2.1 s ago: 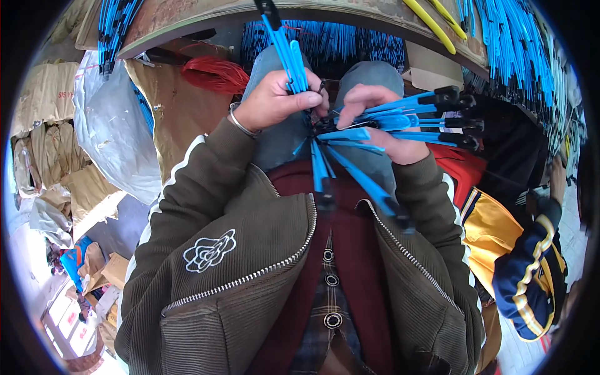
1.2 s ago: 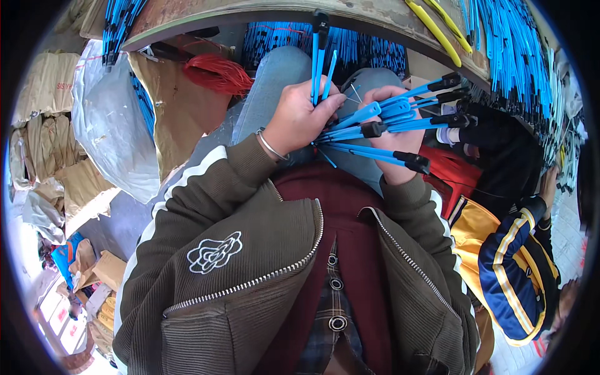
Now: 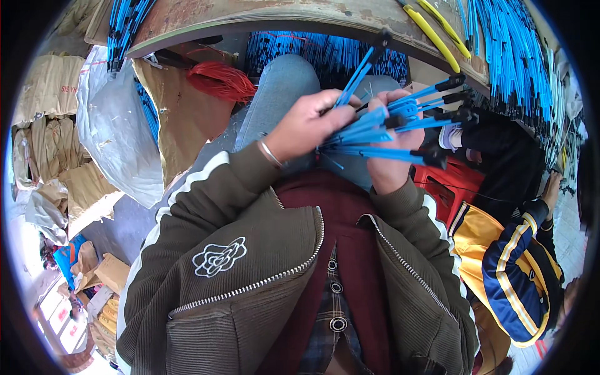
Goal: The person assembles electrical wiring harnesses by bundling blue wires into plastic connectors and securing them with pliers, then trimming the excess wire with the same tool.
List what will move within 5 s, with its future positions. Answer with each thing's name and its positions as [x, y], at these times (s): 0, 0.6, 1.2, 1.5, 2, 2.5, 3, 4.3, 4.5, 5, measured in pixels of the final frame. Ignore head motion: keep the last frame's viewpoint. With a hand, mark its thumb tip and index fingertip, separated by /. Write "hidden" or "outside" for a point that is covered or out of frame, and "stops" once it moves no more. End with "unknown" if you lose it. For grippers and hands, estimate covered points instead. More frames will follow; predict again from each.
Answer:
wired assembly of blue ribs with black tips: [370, 122] [321, 104] [320, 149] [322, 136] [333, 119] [337, 114] [319, 108] [309, 128] [312, 128] [300, 129]
left hand: [348, 124]/[348, 108] [317, 131]/[323, 106] [310, 155]/[323, 136] [314, 155]/[330, 129] [340, 124]/[345, 113] [339, 125]/[342, 111] outside [306, 112]/[325, 80] [301, 115]/[317, 90] [296, 112]/[325, 82]
right hand: [374, 101]/[384, 98] [310, 131]/[343, 73] [331, 167]/[321, 128] [325, 158]/[326, 139] [333, 132]/[335, 117] [327, 130]/[330, 111] [323, 122]/[320, 101] [314, 149]/[314, 119] [313, 149]/[312, 117] [306, 147]/[310, 118]

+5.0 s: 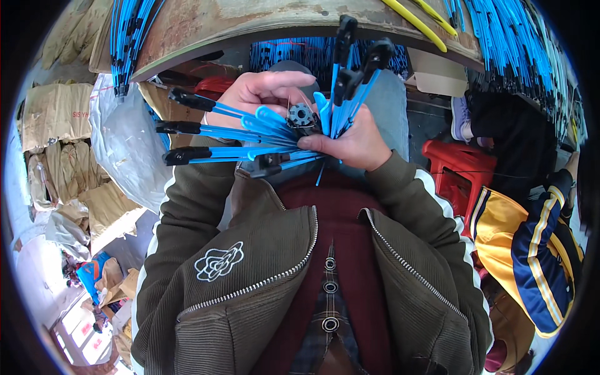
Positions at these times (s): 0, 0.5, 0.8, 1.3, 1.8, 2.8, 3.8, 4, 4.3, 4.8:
wired assembly of blue ribs with black tips: [295, 131] [295, 129] [299, 130] [298, 129] [303, 118] [333, 118] [327, 134] [333, 158] [331, 143] [317, 99]
gray notched plastic hub: [301, 116] [299, 114] [305, 112] [301, 110] [309, 100] [326, 103] [327, 119] [337, 146] [330, 134] [322, 95]
left hand: [286, 115]/[312, 83] [286, 115]/[309, 92] [295, 117]/[322, 100] [295, 107]/[314, 96] [298, 110]/[320, 83] [320, 119]/[322, 90] [321, 142]/[326, 113] [322, 158]/[335, 133] [316, 148]/[340, 114] [300, 130]/[300, 88]
right hand: [304, 148]/[305, 120] [301, 145]/[308, 117] [301, 144]/[312, 115] [302, 137]/[313, 111] [312, 126]/[321, 96] [352, 105]/[348, 97] [333, 141]/[346, 122] [342, 157]/[341, 127] [342, 155]/[316, 117] [317, 128]/[308, 85]

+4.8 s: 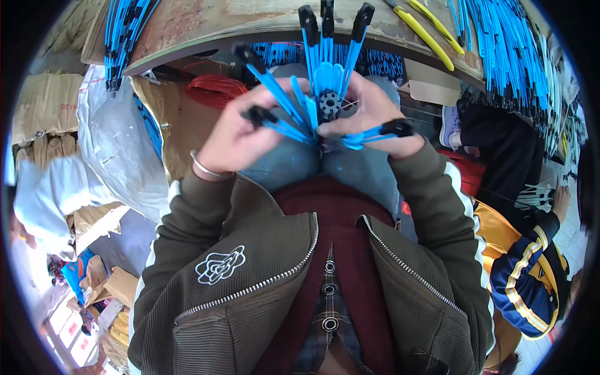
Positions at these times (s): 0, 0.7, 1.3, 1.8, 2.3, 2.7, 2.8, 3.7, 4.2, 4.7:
wired assembly of blue ribs with black tips: [323, 108] [312, 115] [318, 135] [324, 106] [338, 97] [321, 118] [323, 121] [335, 127] [323, 110] [321, 136]
gray notched plastic hub: [329, 103] [313, 111] [318, 129] [323, 104] [331, 106] [318, 121] [317, 123] [330, 126] [321, 112] [319, 136]
yellow-handled pliers: [423, 26] [423, 26] [423, 26] [423, 26] [423, 26] [407, 10] [404, 8] [410, 138] [378, 132] [370, 175]
left hand: [307, 139]/[308, 95] [321, 127]/[304, 96] [328, 145]/[318, 119] [335, 124]/[323, 89] [343, 118]/[330, 89] [330, 133]/[334, 105] [332, 140]/[337, 114] [346, 152]/[347, 122] [338, 137]/[335, 102] [326, 170]/[339, 136]
right hand: [321, 137]/[314, 91] [326, 133]/[326, 108] [326, 145]/[325, 123] [340, 125]/[332, 109] [340, 121]/[337, 113] [416, 20]/outside [404, 14]/outside [414, 133]/[396, 131] [393, 151]/[389, 122] [385, 213]/[359, 185]

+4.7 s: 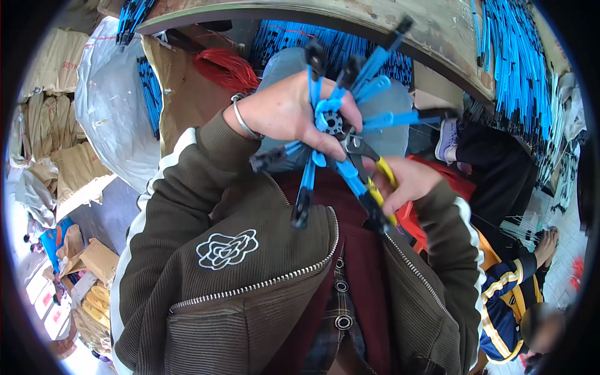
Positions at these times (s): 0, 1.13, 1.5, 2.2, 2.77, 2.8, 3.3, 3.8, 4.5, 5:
wired assembly of blue ribs with black tips: [334, 124] [335, 110] [340, 120] [338, 120] [336, 120] [338, 120] [341, 60] outside hidden outside
gray notched plastic hub: [332, 123] [330, 110] [336, 119] [336, 119] [331, 120] [332, 119] hidden hidden hidden hidden
yellow-handled pliers: [372, 171] [370, 151] [377, 167] [385, 160] [384, 155] [387, 154] [439, 127] [447, 79] outside [451, 6]
left hand: [334, 158]/[351, 126] [341, 143]/[351, 114] [341, 151]/[353, 124] [347, 149]/[350, 121] [343, 149]/[349, 122] [344, 148]/[349, 123] [350, 86]/[341, 67] unknown
right hand: [382, 210]/[359, 179] [385, 190]/[366, 156] [400, 215]/[369, 180] [406, 186]/[392, 143] [404, 175]/[395, 143] [413, 175]/[401, 143] [429, 145]/[436, 115] [445, 110]/[453, 80] [436, 27]/[454, 12] [505, 29]/[504, 32]

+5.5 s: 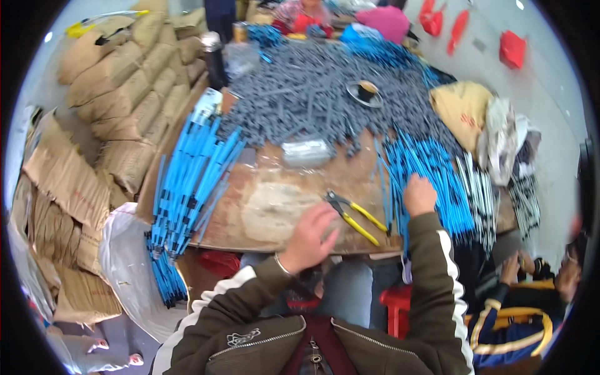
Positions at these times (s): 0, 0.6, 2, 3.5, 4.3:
loose bundle of blue ribs with black tips: hidden hidden [294, 264] [310, 233] [320, 238]
left hand: [334, 229]/[335, 215] [330, 224]/[330, 213] [279, 246]/[279, 237] [294, 234]/[305, 231] [309, 228]/[315, 224]
right hand: [410, 187]/[414, 184] [396, 174]/[399, 168] [432, 159]/[442, 160] [418, 158]/[426, 158] [400, 158]/[403, 158]

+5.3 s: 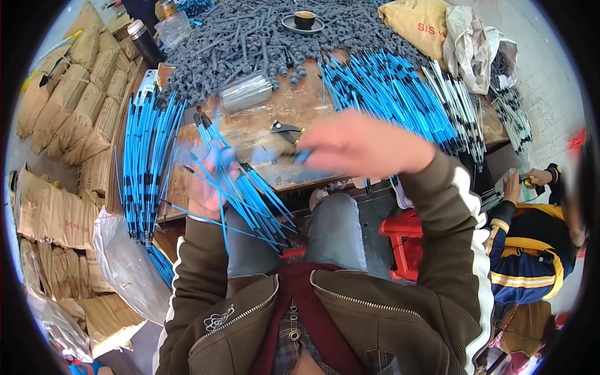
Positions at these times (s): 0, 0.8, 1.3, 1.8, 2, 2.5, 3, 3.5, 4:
loose bundle of blue ribs with black tips: [236, 178] [255, 178] [241, 174] [261, 188] [265, 199] [248, 175] [259, 179] [257, 184] [251, 190]
left hand: [211, 147]/[219, 142] [254, 174]/[256, 164] [222, 155]/[229, 147] [239, 192]/[248, 181] [270, 195]/[270, 181] [230, 151]/[234, 144] [252, 176]/[255, 158] [258, 182]/[262, 175] [243, 179]/[249, 170]
right hand: [311, 164]/[317, 153] [374, 75]/[378, 76] [367, 72]/[358, 75] [361, 96]/[361, 95] [406, 82]/[410, 87] [390, 62]/[387, 59] [361, 81]/[361, 79] [373, 87]/[372, 83] [379, 109]/[368, 90]

